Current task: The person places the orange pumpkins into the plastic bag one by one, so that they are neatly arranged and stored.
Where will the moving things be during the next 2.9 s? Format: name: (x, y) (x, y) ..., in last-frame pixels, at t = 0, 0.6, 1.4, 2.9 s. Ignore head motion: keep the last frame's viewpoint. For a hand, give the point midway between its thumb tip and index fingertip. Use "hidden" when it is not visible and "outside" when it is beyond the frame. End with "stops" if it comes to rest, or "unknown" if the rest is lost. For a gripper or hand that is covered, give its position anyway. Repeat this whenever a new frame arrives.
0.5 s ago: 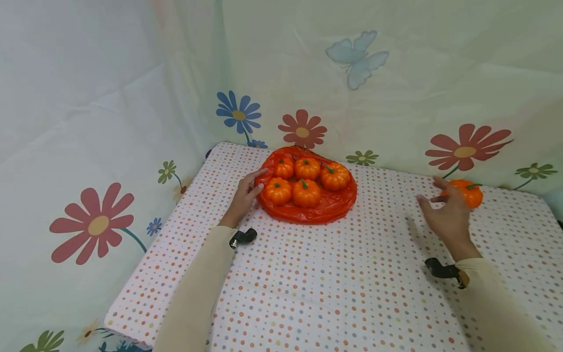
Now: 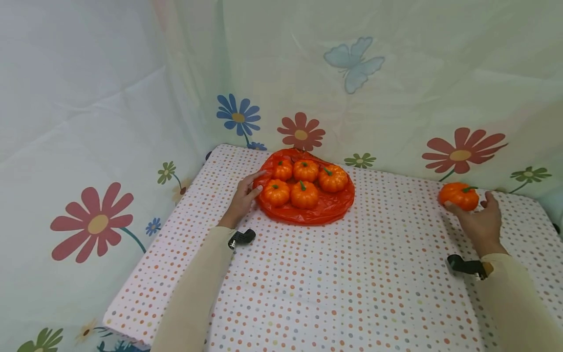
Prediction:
orange pumpkin: (458, 197) (458, 195) (428, 187) (336, 202)
right hand: (484, 199) (480, 199) (444, 189) (353, 203)

